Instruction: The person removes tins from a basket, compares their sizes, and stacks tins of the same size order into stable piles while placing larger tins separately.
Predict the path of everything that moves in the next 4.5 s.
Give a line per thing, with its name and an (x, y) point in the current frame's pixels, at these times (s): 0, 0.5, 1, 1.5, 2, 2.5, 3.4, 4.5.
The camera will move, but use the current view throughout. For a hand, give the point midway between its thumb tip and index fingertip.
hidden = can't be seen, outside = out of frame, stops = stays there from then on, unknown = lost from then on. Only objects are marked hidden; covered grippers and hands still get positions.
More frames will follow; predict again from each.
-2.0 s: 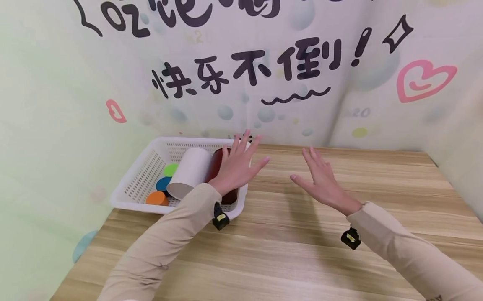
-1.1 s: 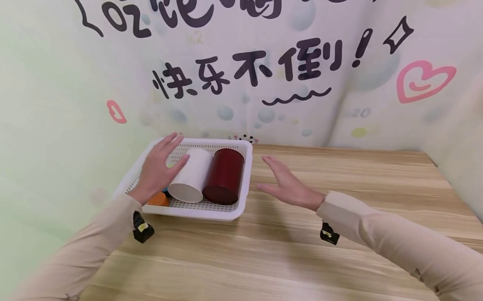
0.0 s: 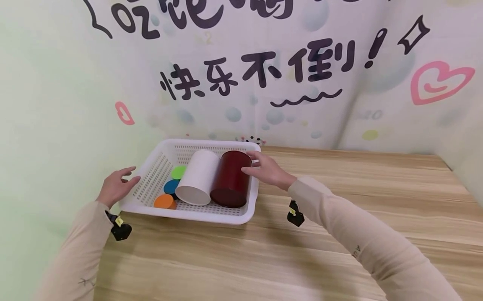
large dark red tin: (232, 179) (232, 179) (232, 179) (232, 179) (223, 178) stops
right hand: (243, 161) (237, 155) (233, 159) (230, 161) (229, 155) (228, 158) (227, 163) (227, 164)

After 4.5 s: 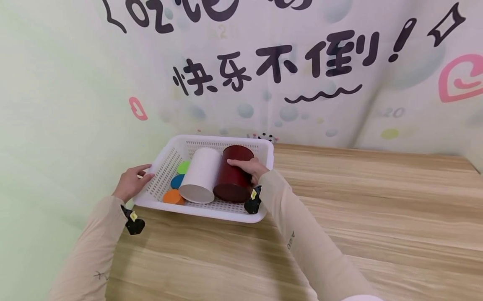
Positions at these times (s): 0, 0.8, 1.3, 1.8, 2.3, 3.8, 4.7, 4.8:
large dark red tin: (235, 174) (230, 161) (237, 152) (273, 134) (324, 144) (382, 161) (382, 166) (382, 166)
right hand: (239, 161) (234, 148) (242, 136) (277, 119) (331, 127) (390, 151) (389, 164) (389, 164)

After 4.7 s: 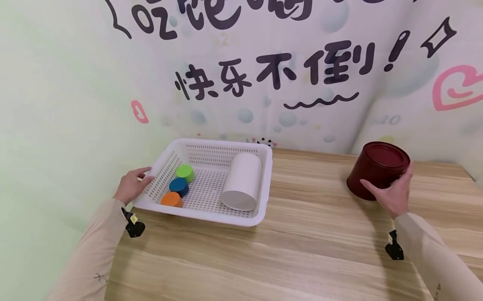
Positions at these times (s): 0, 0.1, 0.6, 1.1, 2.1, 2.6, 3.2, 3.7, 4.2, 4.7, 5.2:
large white tin: (241, 181) (241, 181) (241, 181) (241, 181) (241, 181) (241, 181) (241, 181) (233, 180) (227, 179) stops
right hand: (385, 169) (385, 169) (398, 160) (401, 136) (264, 147) (244, 148) (243, 153) (236, 156) (232, 156) (233, 155) (234, 160)

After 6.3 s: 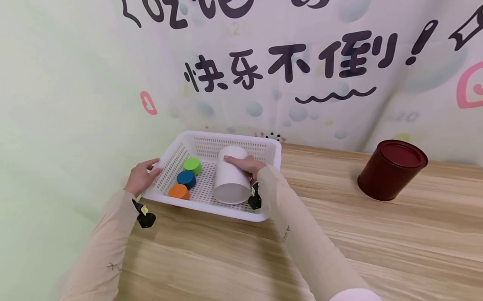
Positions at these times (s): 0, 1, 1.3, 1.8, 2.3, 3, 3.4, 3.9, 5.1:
large white tin: (232, 175) (244, 147) (264, 138) (318, 144) (379, 166) (411, 200) (426, 206) (432, 207) (430, 205)
right hand: (234, 160) (244, 129) (263, 118) (326, 122) (383, 152) (421, 191) (437, 199) (440, 204) (434, 207)

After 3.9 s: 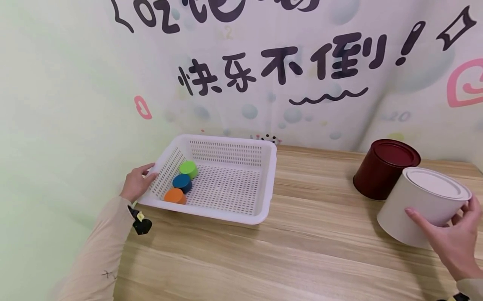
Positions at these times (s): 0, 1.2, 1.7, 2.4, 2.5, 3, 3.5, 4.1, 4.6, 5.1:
large white tin: (421, 207) (417, 204) (418, 202) (403, 202) stops
right hand: (432, 202) (427, 205) (426, 204) (463, 187) (460, 176) (384, 148) (281, 139) (225, 135) (206, 135) (196, 149)

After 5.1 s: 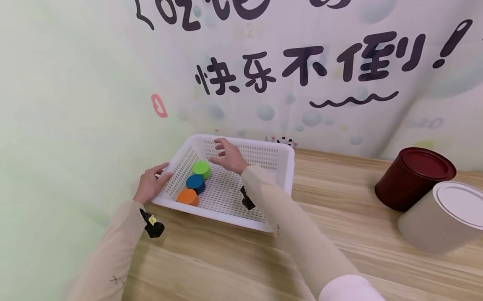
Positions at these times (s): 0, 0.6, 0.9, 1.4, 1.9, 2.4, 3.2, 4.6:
right hand: (211, 150) (204, 166) (202, 171) (202, 168) (202, 172) (205, 166) (206, 167) (207, 170)

